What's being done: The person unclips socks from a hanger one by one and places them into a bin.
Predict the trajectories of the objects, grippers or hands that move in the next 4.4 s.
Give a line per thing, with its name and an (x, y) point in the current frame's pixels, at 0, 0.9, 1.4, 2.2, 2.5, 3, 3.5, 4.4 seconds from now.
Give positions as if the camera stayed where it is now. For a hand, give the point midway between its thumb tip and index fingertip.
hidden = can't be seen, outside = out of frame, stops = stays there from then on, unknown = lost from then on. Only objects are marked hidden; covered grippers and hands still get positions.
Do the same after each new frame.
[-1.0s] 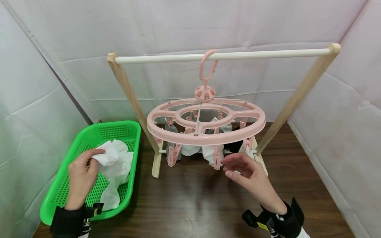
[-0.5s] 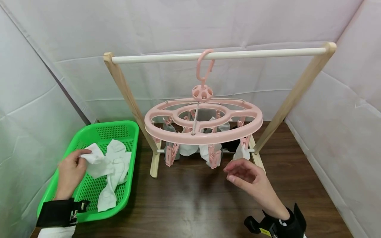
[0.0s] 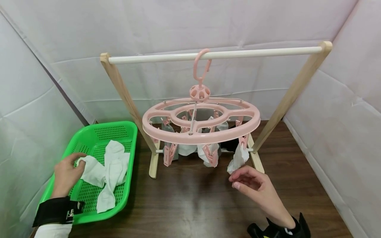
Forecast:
white sock: (93, 171) (84, 172) stops
left hand: (90, 155) (95, 159) (99, 159) (112, 157) (117, 160) (131, 167) (148, 177) (168, 190)
right hand: (233, 177) (246, 173) (251, 170) (257, 148) (253, 140) (247, 134) (240, 134) (246, 139)

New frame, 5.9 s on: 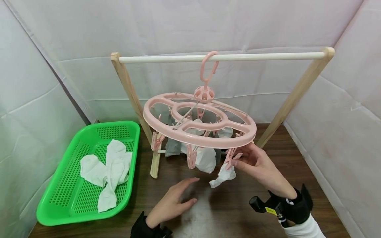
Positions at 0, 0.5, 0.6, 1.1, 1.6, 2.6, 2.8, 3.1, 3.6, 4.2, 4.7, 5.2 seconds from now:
white sock: (224, 175) (219, 176) (217, 176) (217, 179) (215, 183) (210, 185) (209, 185) (204, 186) (200, 186) (192, 186) (183, 182) (170, 178)
left hand: (200, 186) (212, 183) (214, 183) (215, 178) (210, 176) (206, 178) (205, 179) (201, 180) (197, 181) (191, 178) (180, 175) (165, 170)
right hand: (231, 152) (225, 154) (224, 154) (219, 157) (218, 155) (221, 155) (223, 154) (224, 153) (225, 151) (228, 148) (226, 153) (227, 155)

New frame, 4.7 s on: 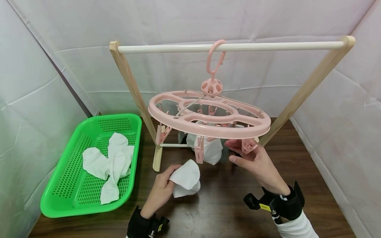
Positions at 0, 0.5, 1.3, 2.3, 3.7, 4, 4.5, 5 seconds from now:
white sock: (186, 178) (174, 174) (142, 164) (121, 160) stops
left hand: (183, 169) (168, 165) (133, 159) (105, 157) (131, 159) (139, 162) (158, 165) (171, 166)
right hand: (231, 148) (231, 150) (234, 155) (236, 163) (228, 160) (231, 147) (223, 132) (222, 131)

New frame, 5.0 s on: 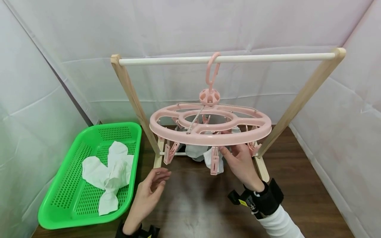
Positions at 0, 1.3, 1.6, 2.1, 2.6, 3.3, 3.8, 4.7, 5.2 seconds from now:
white sock: (213, 159) (207, 169) (207, 170) (207, 178) (200, 180) (183, 177) (168, 175) (134, 164) (118, 161)
left hand: (170, 174) (207, 167) (206, 164) (203, 172) (198, 173) (181, 173) (167, 170) (135, 165) (119, 160)
right hand: (221, 138) (214, 142) (214, 142) (216, 140) (217, 139) (220, 139) (221, 139) (224, 139) (226, 140)

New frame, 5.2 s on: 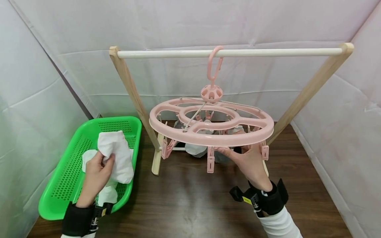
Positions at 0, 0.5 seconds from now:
left hand: (118, 154) (112, 149)

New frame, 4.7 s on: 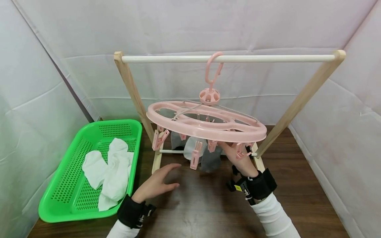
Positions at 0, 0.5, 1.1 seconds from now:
left hand: (183, 172) (195, 164) unknown

